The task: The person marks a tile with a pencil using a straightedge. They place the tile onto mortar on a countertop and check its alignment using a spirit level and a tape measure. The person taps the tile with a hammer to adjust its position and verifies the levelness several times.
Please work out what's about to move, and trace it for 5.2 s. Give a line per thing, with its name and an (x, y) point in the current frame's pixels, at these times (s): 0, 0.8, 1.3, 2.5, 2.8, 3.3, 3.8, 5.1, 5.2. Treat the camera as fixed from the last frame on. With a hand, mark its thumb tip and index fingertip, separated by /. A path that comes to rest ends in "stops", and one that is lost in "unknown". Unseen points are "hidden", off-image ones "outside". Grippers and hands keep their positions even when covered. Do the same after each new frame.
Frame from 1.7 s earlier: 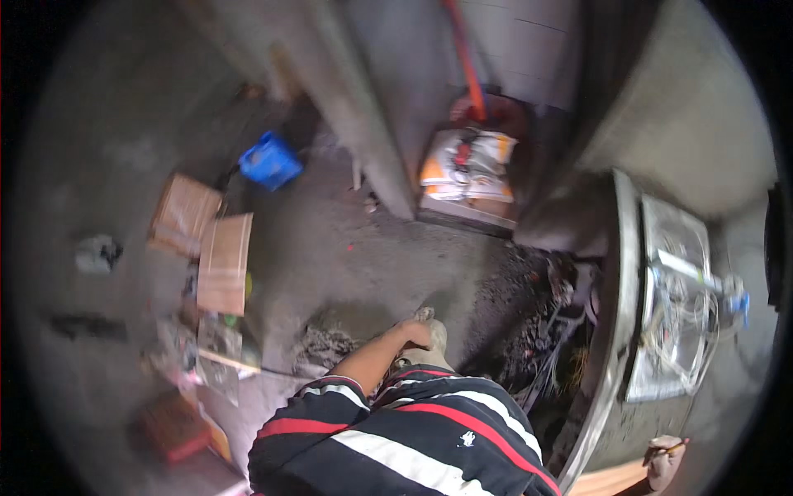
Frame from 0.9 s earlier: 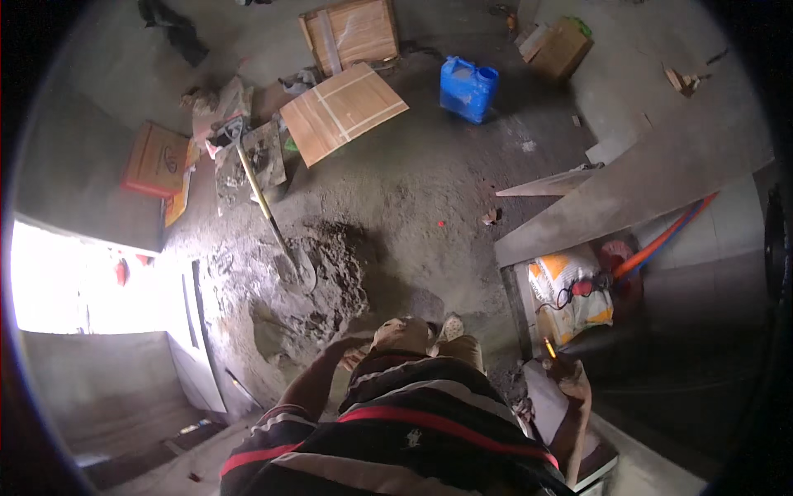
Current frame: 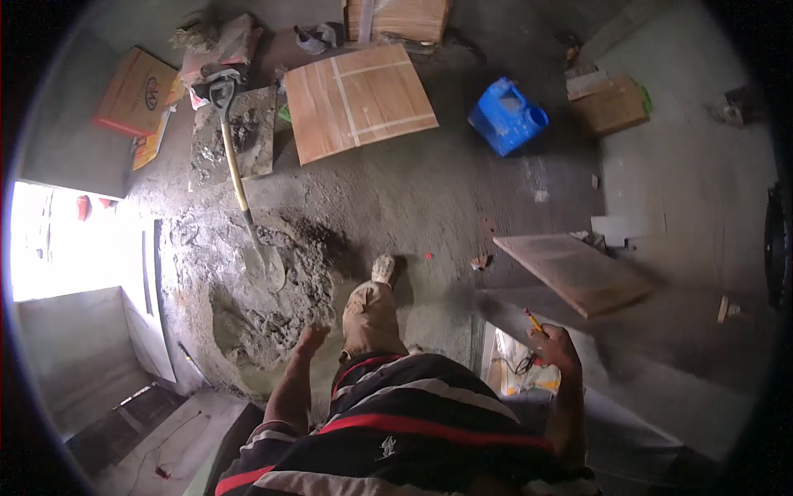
yellow pencil: (538, 325) (539, 201) (568, 130) outside outside outside outside outside outside
long gray ribbed tile strip (straightedge): (367, 19) (367, 19) (367, 19) (367, 19) (367, 19) (367, 19) (364, 4) outside outside
left hand: (322, 336)/(322, 333) (324, 290)/(322, 294) (414, 216)/(409, 221) (434, 129)/(432, 140) (469, 145)/(473, 150) (492, 64)/(491, 76) (497, 49)/(503, 62) (470, 39)/(472, 51) (456, 35)/(457, 47)
right hand: (532, 329)/(537, 336) (541, 201)/(543, 209) (571, 132)/(573, 140) outside outside outside outside outside outside

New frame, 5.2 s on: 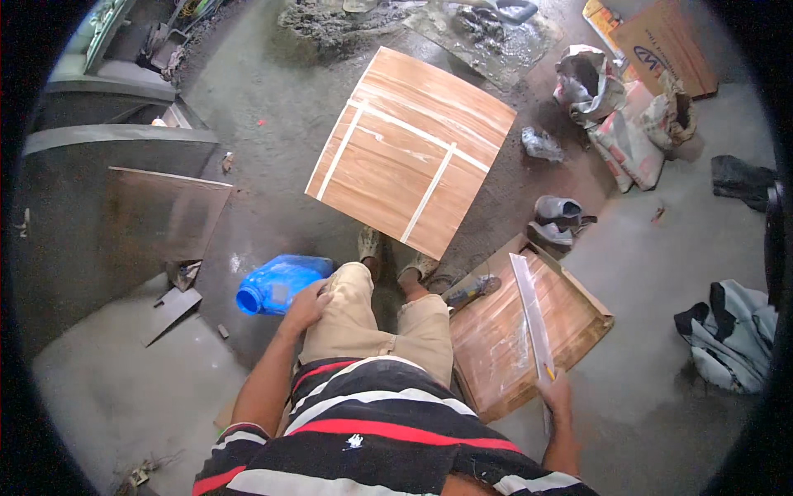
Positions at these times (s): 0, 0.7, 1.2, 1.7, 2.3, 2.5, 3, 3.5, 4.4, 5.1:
yellow pencil: (550, 373) (427, 282) (470, 109) (415, 133) (394, 124) (386, 122) (386, 109) stops
long gray ribbed tile strip (straightedge): (534, 322) (381, 175) (445, 115) (394, 167) (374, 160) (370, 158) stops
left hand: (330, 295)/(325, 284) (380, 188)/(391, 182) (411, 162)/(411, 162) (342, 243)/(344, 242) (326, 218)/(325, 221) (328, 217)/(327, 221) (327, 214)/(326, 217) (326, 213)/(326, 216) (317, 216)/(310, 220) (331, 213)/(332, 210)
right hand: (538, 382)/(555, 371) (402, 298)/(434, 258) (449, 111)/(440, 121) (402, 120)/(408, 133) (381, 115)/(387, 119) (375, 112)/(380, 118) (377, 113)/(388, 123) (375, 111)/(383, 121) stops

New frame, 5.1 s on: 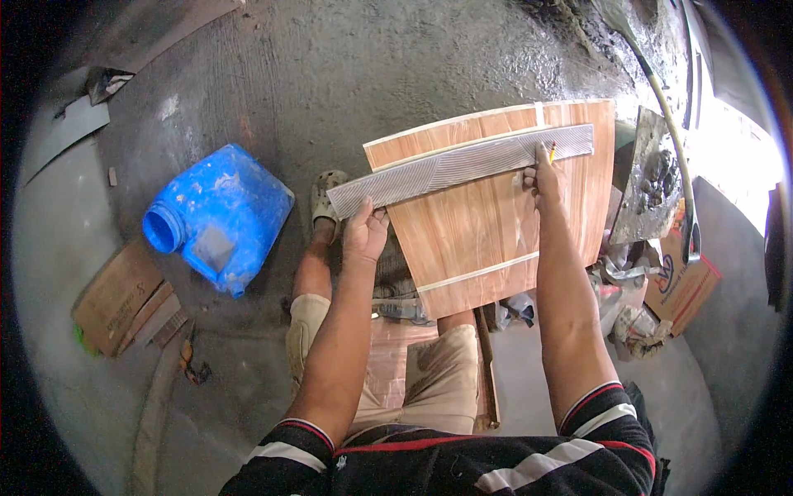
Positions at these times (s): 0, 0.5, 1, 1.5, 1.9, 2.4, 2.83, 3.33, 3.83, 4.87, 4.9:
yellow pencil: (553, 154) (553, 154) (568, 166) (602, 154) (596, 152) (597, 153) (598, 156) (600, 154) (609, 159) (412, 158) (410, 158)
left hand: (369, 200)/(370, 189) (368, 201)/(367, 191) (373, 201)/(373, 188) (373, 201)/(369, 186) (369, 201)/(370, 189) (368, 203)/(370, 190) (373, 201)/(367, 188) (373, 200)/(371, 189) (384, 196)/(380, 184) (400, 193)/(391, 183) (400, 193)/(392, 183)
right hand: (540, 143)/(536, 161) (541, 143)/(534, 161) (556, 152)/(554, 165) (587, 145)/(591, 146) (579, 143)/(586, 145) (582, 144)/(588, 145) (583, 145)/(589, 144) (584, 143)/(588, 143) (594, 146)/(596, 149) (402, 159)/(404, 164) (401, 160)/(403, 164)

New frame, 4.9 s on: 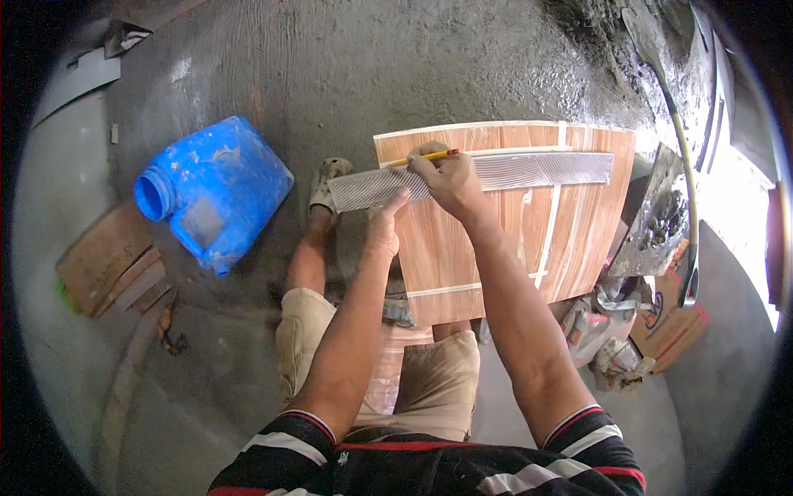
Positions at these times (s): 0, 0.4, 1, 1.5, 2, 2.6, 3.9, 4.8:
yellow pencil: (423, 157) (417, 158) (557, 151) (626, 174) (581, 192) (572, 218) outside (509, 434)
long gray ribbed tile strip (straightedge): (481, 174) (486, 172) (480, 172) (484, 172) (484, 181) (490, 209) outside (514, 426)
left hand: (406, 192)/(398, 181) (405, 192)/(398, 180) (405, 192)/(395, 180) (399, 192)/(392, 178) (352, 206)/(357, 193) (361, 247)/(365, 228) (342, 304)/(339, 294) (412, 374)/(400, 350)
right hand: (413, 158)/(415, 163) (414, 157)/(420, 159) (547, 149)/(546, 148) (619, 165)/(612, 166) (570, 185)/(563, 192) (574, 196)/(565, 199) outside (516, 431)/(504, 430)

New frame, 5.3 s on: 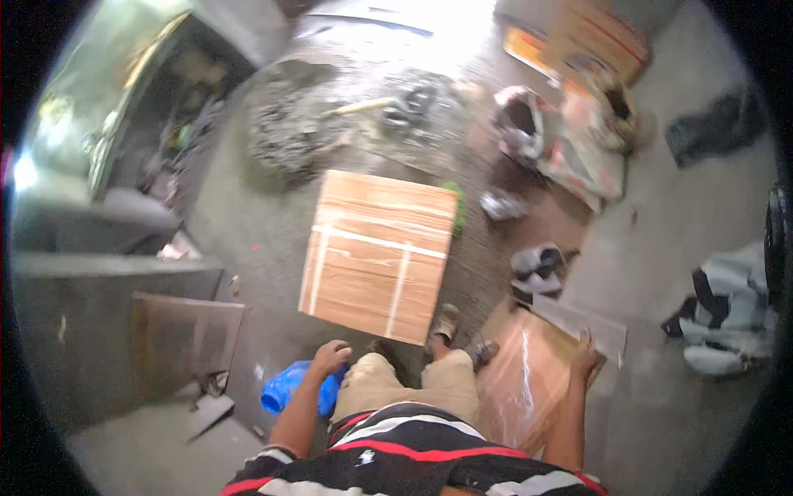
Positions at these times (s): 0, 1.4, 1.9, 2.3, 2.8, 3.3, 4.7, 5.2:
yellow pencil: (587, 337) (233, 462) outside (251, 492) (228, 426) (242, 428) (317, 427) (320, 425)
long gray ribbed tile strip (straightedge): (575, 325) (220, 455) outside outside outside outside outside outside
left hand: (349, 350)/(347, 345) (255, 483)/(255, 472) outside outside outside outside outside outside
right hand: (585, 333)/(590, 327) (235, 463)/(220, 456) outside (263, 495)/(250, 494) (237, 433)/(234, 428) (252, 434)/(250, 430) (322, 432)/(320, 426) (323, 432)/(324, 425)

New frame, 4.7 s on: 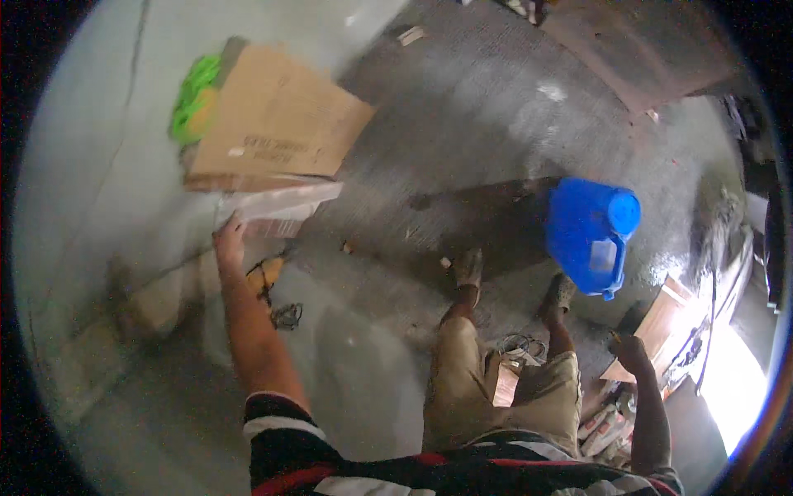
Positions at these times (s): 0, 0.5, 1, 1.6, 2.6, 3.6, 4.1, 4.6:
yellow pencil: (615, 336) (602, 324) (598, 322) (596, 320) (601, 352) (644, 389) (604, 420) (627, 406)
long gray ribbed tile strip (straightedge): (275, 202) (269, 195) (269, 196) (267, 195) (338, 213) stops
left hand: (230, 222)/(226, 211) (220, 209)/(213, 202) (216, 202)/(208, 196) (214, 199)/(205, 193) (390, 287)/(373, 283) (604, 314)/(591, 289) (641, 281)/(631, 255) (583, 306)/(572, 286)
right hand: (607, 343)/(610, 336) (595, 331)/(600, 329) (591, 329)/(598, 330) (588, 330)/(592, 325) (599, 359)/(598, 355) (643, 392)/(637, 392) (605, 420)/(598, 422) (626, 407)/(621, 406)

